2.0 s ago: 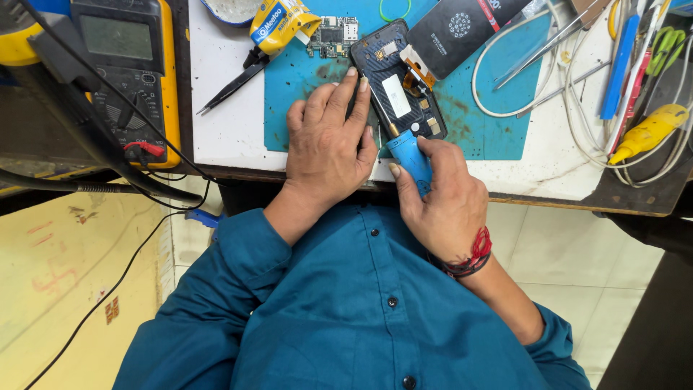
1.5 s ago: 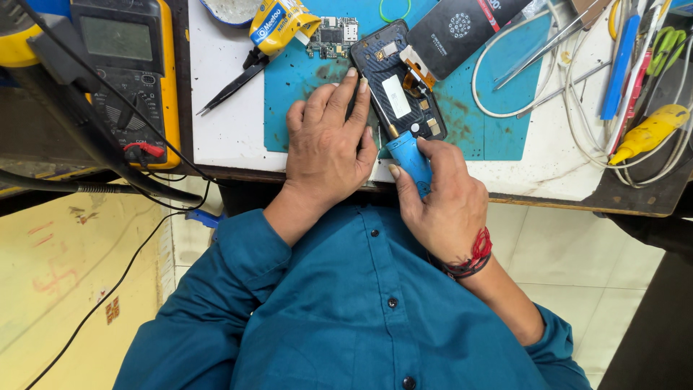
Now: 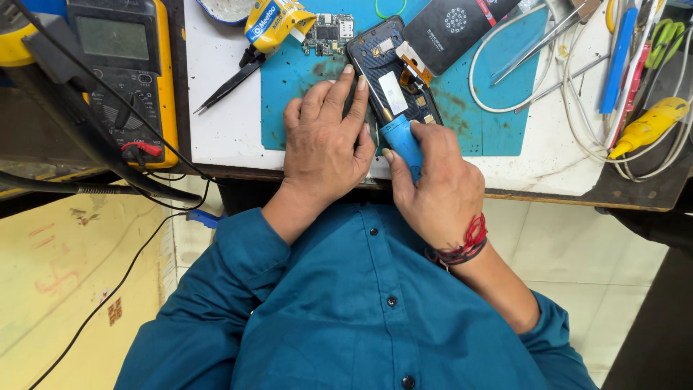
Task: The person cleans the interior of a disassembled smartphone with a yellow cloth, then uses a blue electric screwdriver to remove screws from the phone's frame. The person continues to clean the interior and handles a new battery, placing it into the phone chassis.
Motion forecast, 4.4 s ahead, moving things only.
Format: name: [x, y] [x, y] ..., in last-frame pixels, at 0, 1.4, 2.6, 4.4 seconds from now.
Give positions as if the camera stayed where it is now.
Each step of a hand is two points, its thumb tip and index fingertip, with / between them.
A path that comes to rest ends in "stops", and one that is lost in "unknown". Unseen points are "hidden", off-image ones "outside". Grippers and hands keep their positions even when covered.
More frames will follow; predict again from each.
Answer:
blue electric rotary tool: [404, 145] [426, 162] [417, 162] [477, 173]
right hand: [391, 156]/[415, 127] [415, 170]/[439, 143] [407, 171]/[431, 142] [463, 179]/[489, 157]

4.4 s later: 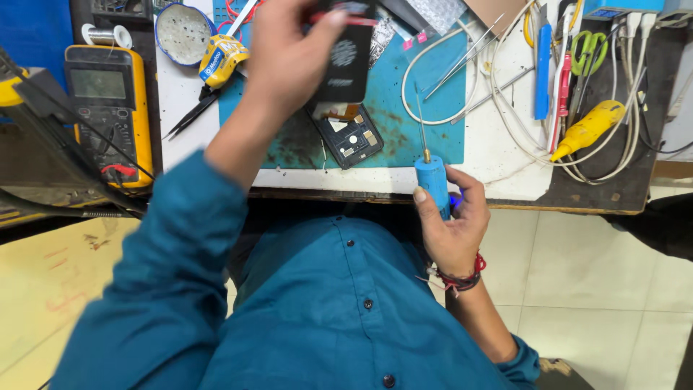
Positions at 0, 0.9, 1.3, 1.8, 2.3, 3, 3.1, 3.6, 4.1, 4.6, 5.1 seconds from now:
blue electric rotary tool: [433, 184] [411, 144] [412, 140] [413, 137] [414, 137] [414, 141] stops
black phone display with red label: hidden [274, 143] [231, 143] stops
dark smartphone chassis: [349, 130] [349, 130] [349, 130] [340, 110] stops
right hand: [419, 190]/[443, 168] [397, 154]/[416, 129] [399, 151]/[417, 125] [400, 149]/[417, 122] [402, 150]/[417, 120] [403, 153]/[418, 125] [401, 153]/[416, 125] [402, 154]/[418, 127] stops

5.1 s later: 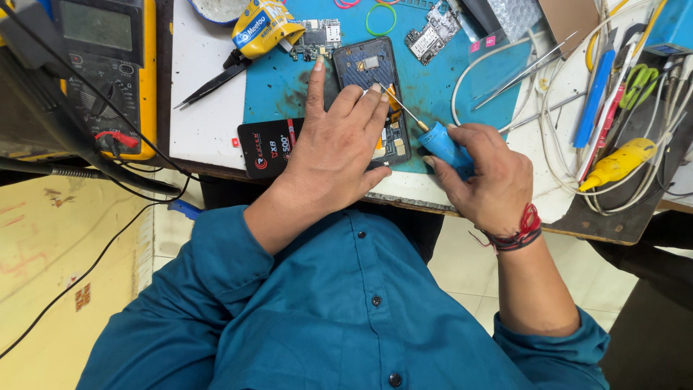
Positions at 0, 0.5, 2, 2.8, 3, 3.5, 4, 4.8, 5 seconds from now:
blue electric rotary tool: [446, 147] [452, 137] [441, 133] stops
left hand: [387, 172]/[381, 97] [388, 172]/[381, 97] [392, 172]/[385, 83] stops
right hand: [431, 161]/[451, 133] [437, 154]/[455, 121] [423, 142]/[449, 117] [422, 143]/[448, 116] stops

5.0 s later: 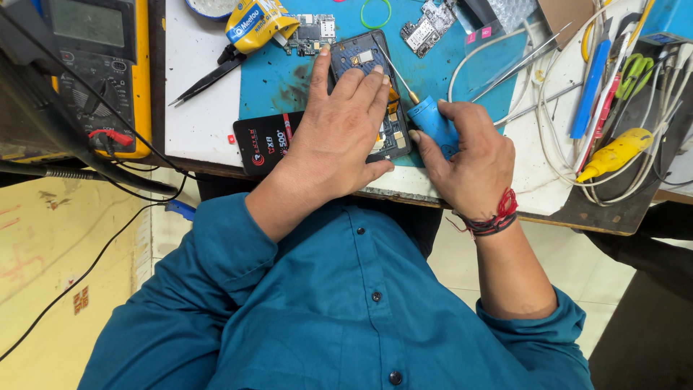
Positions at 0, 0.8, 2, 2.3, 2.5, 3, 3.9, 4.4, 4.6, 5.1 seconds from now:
blue electric rotary tool: [434, 124] [436, 135] [436, 141] [437, 142] [434, 145] [422, 154] [420, 138] [516, 120] [548, 101] [527, 111]
left hand: [388, 167]/[380, 78] [389, 168]/[381, 79] [389, 168]/[381, 78] [391, 167]/[381, 79] [390, 168]/[383, 80] [390, 167]/[386, 79] [389, 167]/[386, 80] [376, 173]/[368, 70] [322, 172]/[296, 86] [310, 165]/[289, 94]
right hand: [417, 135]/[441, 106] [418, 143]/[443, 117] [419, 148]/[445, 124] [419, 149]/[445, 125] [416, 153]/[444, 126] [405, 158]/[436, 135] [404, 142]/[435, 119] [494, 122]/[532, 110] [521, 114]/[554, 98] [403, 177]/[417, 151]

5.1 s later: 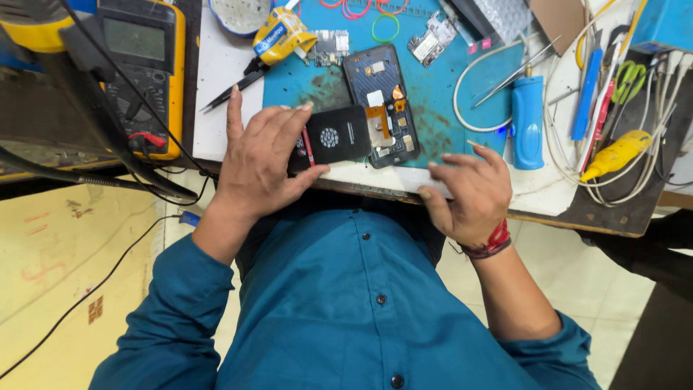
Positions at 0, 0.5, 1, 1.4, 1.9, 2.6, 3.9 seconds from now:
black phone display with red label: [312, 139] [312, 127] [299, 132] stops
yellow glue tube: [280, 37] [280, 37] [280, 37] [280, 37] [280, 37] [280, 37] [384, 202]
left hand: [324, 171]/[306, 105] [333, 161]/[320, 105] [387, 173]/[388, 139] [385, 173]/[387, 144] [385, 173]/[387, 145] [386, 171]/[388, 141] [385, 187]/[395, 172]
right hand: [412, 181]/[426, 155] [393, 175]/[413, 132] [402, 170]/[401, 132] [399, 182]/[400, 131] [397, 194]/[399, 144] [408, 193]/[402, 183] [398, 182]/[402, 167]

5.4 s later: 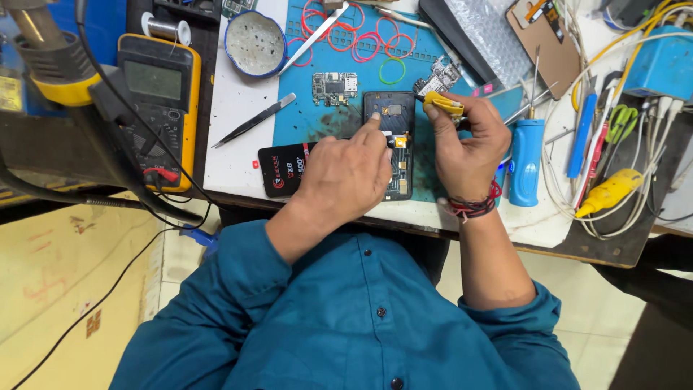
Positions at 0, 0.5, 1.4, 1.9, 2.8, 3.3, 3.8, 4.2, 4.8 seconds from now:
yellow glue tube: [444, 105] [439, 105] [434, 109] [442, 110] [444, 115] [444, 123] [443, 132] [442, 141] [441, 156]
left hand: [391, 154]/[377, 141] [402, 198]/[375, 155] [399, 200]/[377, 156] [400, 199]/[378, 156] [401, 198]/[379, 153] [401, 197]/[379, 152] [401, 195]/[378, 149] [400, 193]/[377, 148] [398, 192]/[376, 144]
right hand: [432, 109]/[442, 98] [426, 104]/[438, 96] [422, 105]/[434, 102] [430, 108]/[443, 105] [432, 112]/[443, 109] [431, 120]/[443, 117] [431, 129]/[443, 127] [430, 136]/[442, 136] [429, 152]/[441, 152]

